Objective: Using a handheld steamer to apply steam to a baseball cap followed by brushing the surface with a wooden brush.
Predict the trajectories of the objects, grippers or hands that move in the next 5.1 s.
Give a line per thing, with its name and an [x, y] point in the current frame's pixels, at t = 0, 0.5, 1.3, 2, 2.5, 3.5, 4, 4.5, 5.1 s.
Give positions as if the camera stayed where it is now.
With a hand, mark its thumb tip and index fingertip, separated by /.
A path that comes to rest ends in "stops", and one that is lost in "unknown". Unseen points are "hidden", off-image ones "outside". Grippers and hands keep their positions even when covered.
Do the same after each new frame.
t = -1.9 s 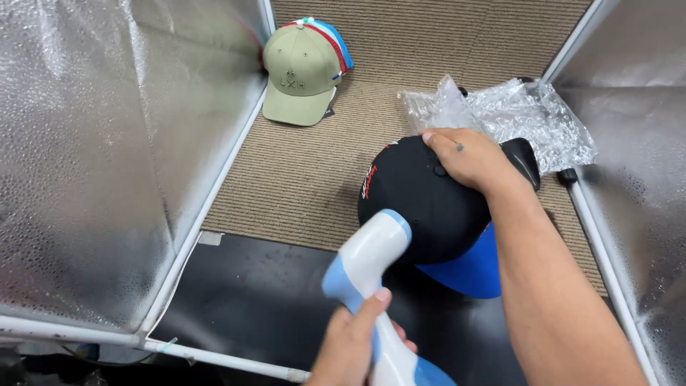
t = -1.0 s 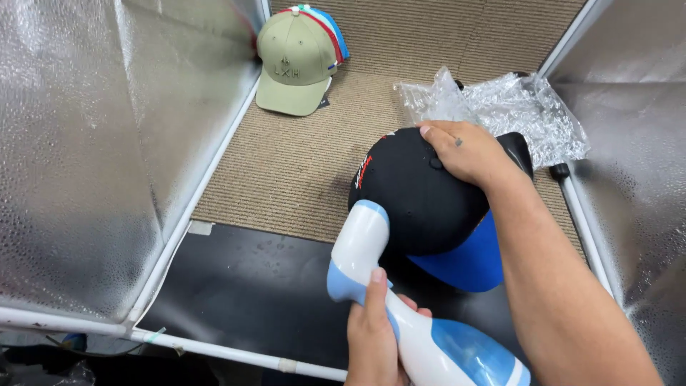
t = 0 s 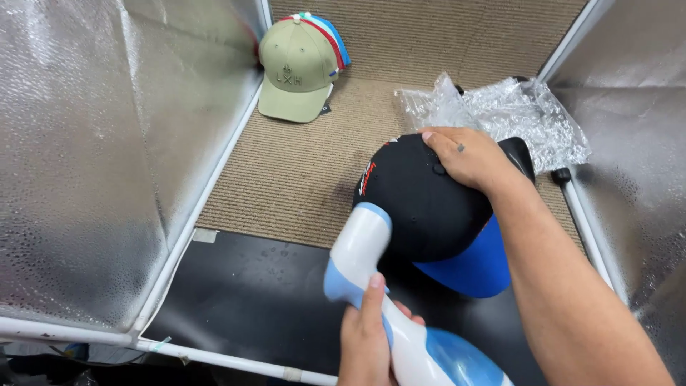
white and blue handheld steamer: [384, 316] [364, 302] [304, 246] [335, 295] [400, 326] [305, 255] [312, 157] [298, 187] [270, 229]
left hand: [376, 278]/[390, 298] [361, 262]/[372, 288] [328, 209]/[324, 224] [352, 265]/[351, 280] [390, 287]/[403, 299] [333, 253]/[315, 224] [365, 166]/[349, 153] [340, 193]/[326, 165] [302, 220]/[287, 204]
right hand: [431, 133]/[417, 136] [431, 134]/[417, 137] [426, 132]/[416, 136] [431, 134]/[421, 136] [433, 134]/[420, 136] [429, 131]/[417, 135] [426, 124]/[418, 134] [434, 127]/[422, 132] [488, 220]/[480, 200]

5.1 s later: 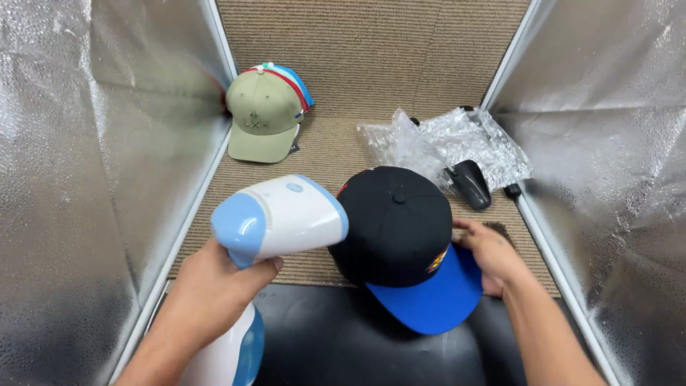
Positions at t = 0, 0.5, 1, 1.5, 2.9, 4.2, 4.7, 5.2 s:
white and blue handheld steamer: [244, 273] [222, 259] [291, 234] [251, 214] [352, 202] [241, 222] [248, 186] [256, 296]
black cap with blue brim: [402, 242] [381, 249] [380, 253] [380, 248] [393, 300] [383, 249] [381, 251] [393, 257]
left hand: [275, 261]/[260, 246] [263, 263]/[239, 236] [345, 243]/[344, 215] [299, 218]/[307, 208] [385, 247]/[388, 241] [281, 223]/[283, 212] [291, 193]/[278, 182] [298, 278]/[290, 275]
right hand: [454, 240]/[445, 222] [454, 271]/[454, 252] [391, 169]/[381, 166] [395, 168]/[379, 168] [395, 172]/[382, 167] [391, 171]/[382, 165] [388, 171]/[381, 168] [390, 172]/[376, 174]

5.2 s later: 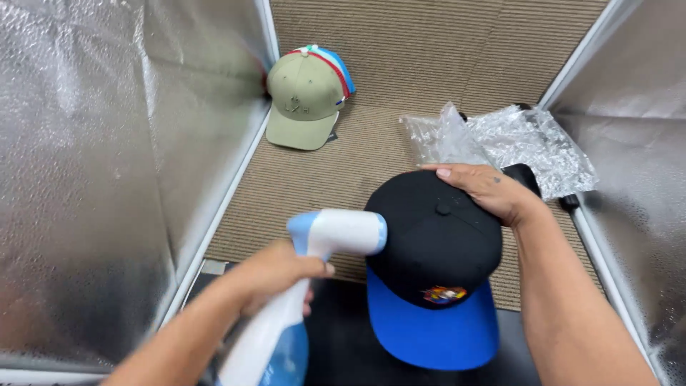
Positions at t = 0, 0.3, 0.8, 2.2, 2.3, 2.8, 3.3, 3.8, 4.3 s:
white and blue handheld steamer: [292, 289] [316, 286] [311, 293] [249, 172] [247, 176] stops
black cap with blue brim: [432, 261] [436, 261] [439, 264] [433, 266] [432, 267] [431, 269] [401, 260] [408, 272] [405, 272]
wooden brush: [565, 255] [565, 255] [565, 255] [565, 255] [565, 255] [565, 255] [565, 255] [547, 246] [413, 236]
left hand: [333, 273]/[324, 269] [344, 251]/[337, 261] [342, 262]/[334, 275] [263, 164]/[247, 170] [265, 168]/[246, 173] [365, 291]/[341, 264] [352, 291]/[326, 265] [374, 319]/[349, 293] [372, 318]/[347, 291]
right hand: [440, 171]/[422, 170] [437, 172]/[421, 171] [434, 176]/[417, 175] [439, 172]/[428, 170] [438, 172]/[427, 171] [446, 176]/[430, 175] [492, 186]/[498, 207] [551, 241]/[574, 198] [433, 280]/[409, 261]

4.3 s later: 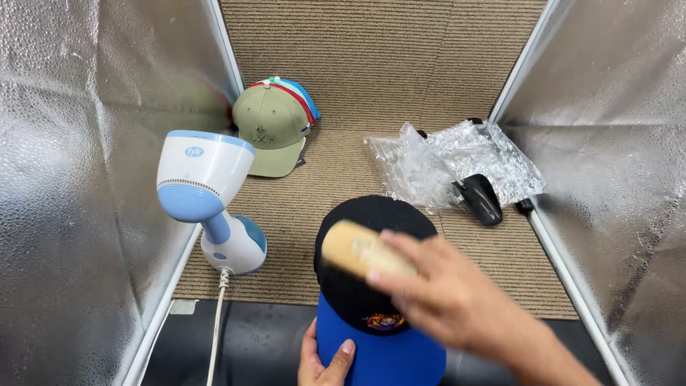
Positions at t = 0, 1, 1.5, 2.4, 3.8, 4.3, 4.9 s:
black cap with blue brim: [378, 289] [383, 287] [382, 285] [382, 286] [388, 323] [389, 322] [387, 309]
wooden brush: [370, 255] [410, 209] [452, 197] [412, 207] [407, 218] [418, 232] [433, 251]
left hand: [349, 340]/[324, 315] [415, 293]/[374, 262] [414, 294]/[375, 263] [415, 296]/[375, 264] [410, 328]/[355, 288] [375, 285]/[349, 279] [333, 235]/[331, 232]
right hand: [397, 295]/[372, 279] [421, 223]/[412, 198] [445, 212]/[444, 194] [427, 231]/[417, 201] [411, 211]/[405, 200] [422, 221]/[420, 217] [443, 255]/[438, 224]

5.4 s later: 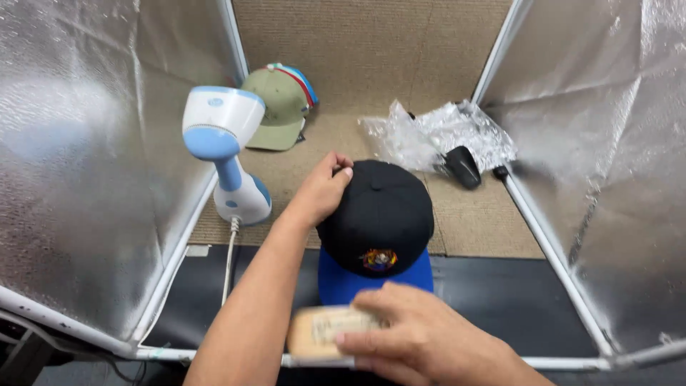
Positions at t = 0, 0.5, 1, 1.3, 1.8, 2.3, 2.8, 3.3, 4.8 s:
wooden brush: [338, 335] [336, 309] [471, 273] [478, 277] [297, 352] [493, 251] [471, 228] [378, 199] [379, 162]
left hand: [347, 170]/[350, 171] [360, 167]/[354, 169] [356, 171]/[352, 176] [358, 168]/[353, 173] [360, 167]/[354, 173] [360, 167]/[355, 174] [358, 165]/[358, 159] [351, 165]/[360, 160] [397, 234]/[359, 195]
right hand: [358, 360]/[338, 343] [338, 337]/[336, 318] [486, 310]/[479, 290] [490, 304]/[481, 283] [304, 377]/[304, 365] [494, 280]/[505, 253] [476, 260]/[484, 242] [387, 219]/[379, 196] [389, 169]/[387, 155]

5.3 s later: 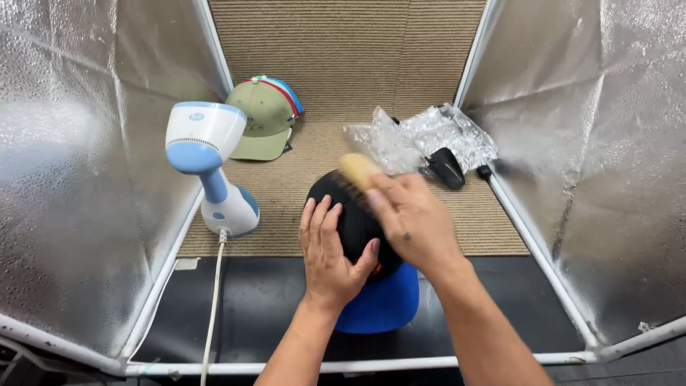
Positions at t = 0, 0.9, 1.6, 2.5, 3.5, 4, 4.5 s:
wooden brush: [362, 182] [379, 173] [420, 217] [376, 180] [338, 161] [303, 186] [301, 217]
left hand: [378, 241]/[340, 205] [377, 243]/[344, 204] [376, 241]/[342, 205] [371, 194]/[362, 175] [331, 158]/[333, 169] [297, 193]/[298, 191] [298, 223]/[297, 213]
right hand: [374, 199]/[368, 176] [390, 189]/[383, 171] [426, 215]/[423, 211] [389, 214]/[395, 223] [345, 252]/[353, 228] [346, 249]/[354, 227] [363, 173]/[356, 167]

